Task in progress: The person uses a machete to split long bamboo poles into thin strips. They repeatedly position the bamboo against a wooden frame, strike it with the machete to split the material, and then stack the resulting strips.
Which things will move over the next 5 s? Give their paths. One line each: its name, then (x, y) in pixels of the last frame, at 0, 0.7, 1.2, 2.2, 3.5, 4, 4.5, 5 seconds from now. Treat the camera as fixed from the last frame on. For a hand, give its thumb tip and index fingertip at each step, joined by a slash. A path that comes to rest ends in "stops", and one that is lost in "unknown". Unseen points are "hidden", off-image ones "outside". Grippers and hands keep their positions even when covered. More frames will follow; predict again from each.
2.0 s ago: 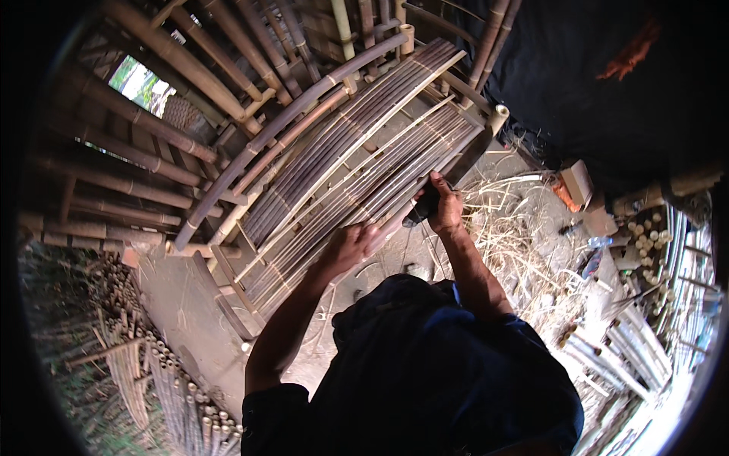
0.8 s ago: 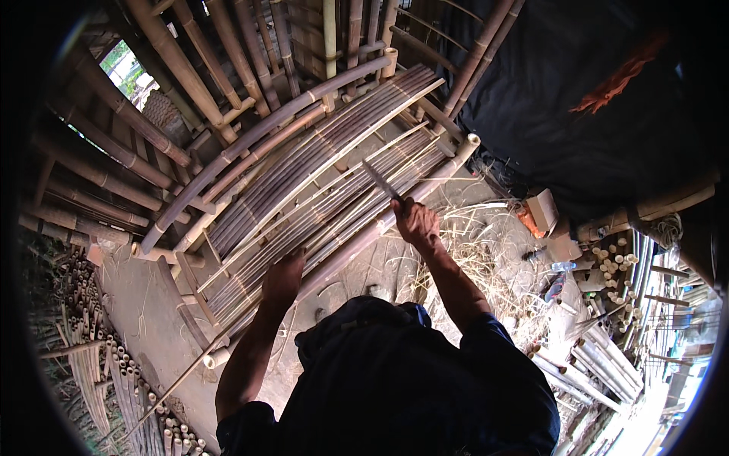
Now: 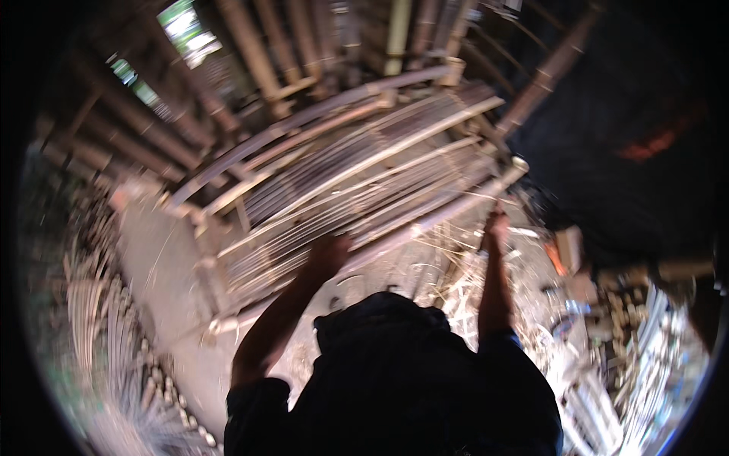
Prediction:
machete with dark handle: (497, 210) (496, 244) (510, 227) (499, 234) (486, 169) (485, 187) (529, 198) (454, 194)
long thin bamboo strip: (330, 251) (288, 214) (321, 195) (434, 230) (465, 206) (459, 216) (426, 210) (428, 219)
left hand: (355, 245)/(349, 245) (424, 235)/(417, 236) (390, 193)/(390, 192) (327, 277)/(326, 259) (470, 204)/(464, 217) (459, 217)/(451, 229) (423, 217)/(414, 221) (431, 221)/(422, 232)
right hand: (486, 205)/(483, 213) (472, 231)/(456, 235) (504, 223)/(492, 224) (486, 216)/(477, 221) (493, 191)/(505, 189) (494, 203)/(503, 205) (522, 201)/(521, 209) (460, 212)/(471, 212)

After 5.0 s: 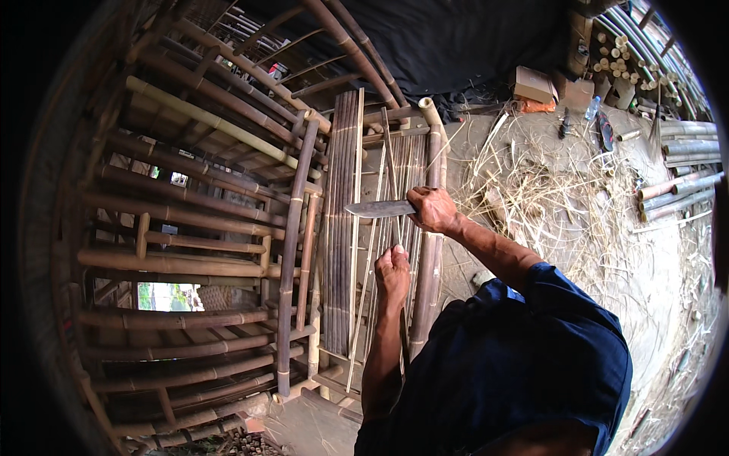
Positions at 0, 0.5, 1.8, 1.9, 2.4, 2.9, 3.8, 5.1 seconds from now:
machete with dark handle: (390, 209) (412, 112) (425, 149) (458, 113) (459, 129) (479, 199) (412, 242) (429, 202)
long thin bamboo strip: (396, 245) (389, 261) (411, 247) (430, 220) (421, 241) (410, 245) (410, 252) (416, 253)
left hand: (397, 245)/(404, 257) (392, 282)/(399, 279) (384, 323)/(405, 330) (394, 348)/(409, 348) (412, 297)/(415, 298) (410, 272)/(407, 265) (409, 254)/(417, 253) (411, 272)/(410, 261)
right hand: (409, 211)/(415, 201) (425, 139)/(433, 140) (413, 156)/(409, 155) (421, 130)/(424, 130) (442, 132)/(449, 146) (471, 195)/(480, 213) (424, 248)/(437, 236) (436, 212)/(452, 208)

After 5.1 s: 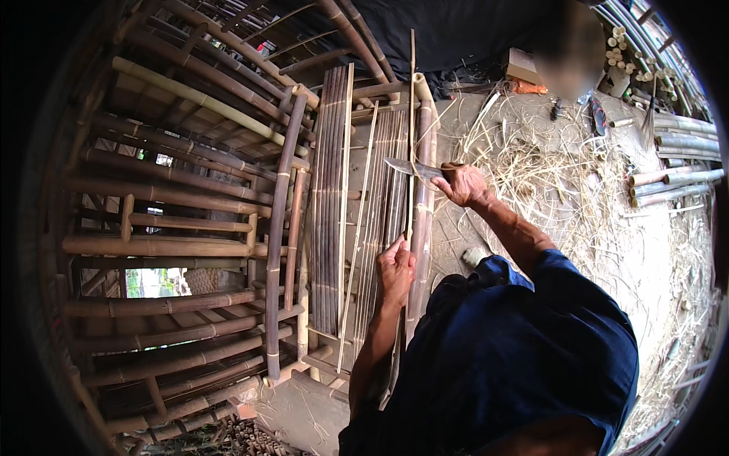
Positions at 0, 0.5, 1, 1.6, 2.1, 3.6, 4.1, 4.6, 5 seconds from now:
machete with dark handle: (421, 171) (427, 132) (472, 81) (477, 168) (433, 190) (439, 88) (445, 98) (388, 91) (361, 100)
long thin bamboo strip: (409, 222) (411, 217) (429, 221) (410, 237) (402, 233) (424, 203) (414, 261) (370, 248) (359, 256)
left hand: (405, 242)/(403, 231) (403, 273)/(405, 260) (394, 332)/(397, 317) (408, 243)/(403, 230) (401, 230)/(395, 221) (409, 294)/(417, 288) (408, 282)/(405, 284) (367, 259)/(365, 262) (360, 268)/(357, 269)
right hand: (430, 180)/(445, 177) (434, 143)/(449, 149) (481, 91)/(484, 98) (482, 162)/(473, 186) (440, 196)/(458, 214) (450, 104)/(464, 114) (433, 107)/(433, 115) (388, 99)/(391, 104) (358, 107)/(364, 117)

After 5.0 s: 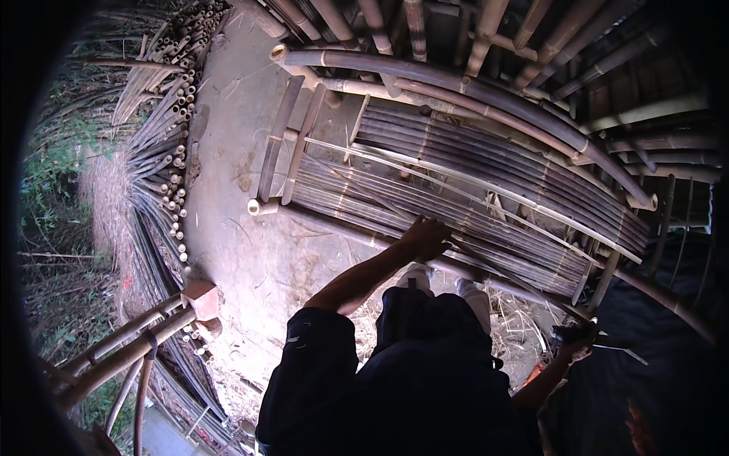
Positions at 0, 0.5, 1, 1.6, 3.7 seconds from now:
machete with dark handle: (597, 344) (562, 277) (544, 249) (543, 251) (550, 267)
long thin bamboo strip: (461, 245) (488, 245) (500, 223) (495, 223) (484, 222)
left hand: (448, 248)/(446, 235) (448, 220)/(434, 215) (443, 216)/(435, 208) (447, 214)/(439, 206) (427, 196)/(430, 196)
right hand: (597, 324)/(587, 321) (569, 276)/(560, 275) (547, 244)/(539, 246) (544, 245)/(535, 250) (520, 234)/(528, 233)

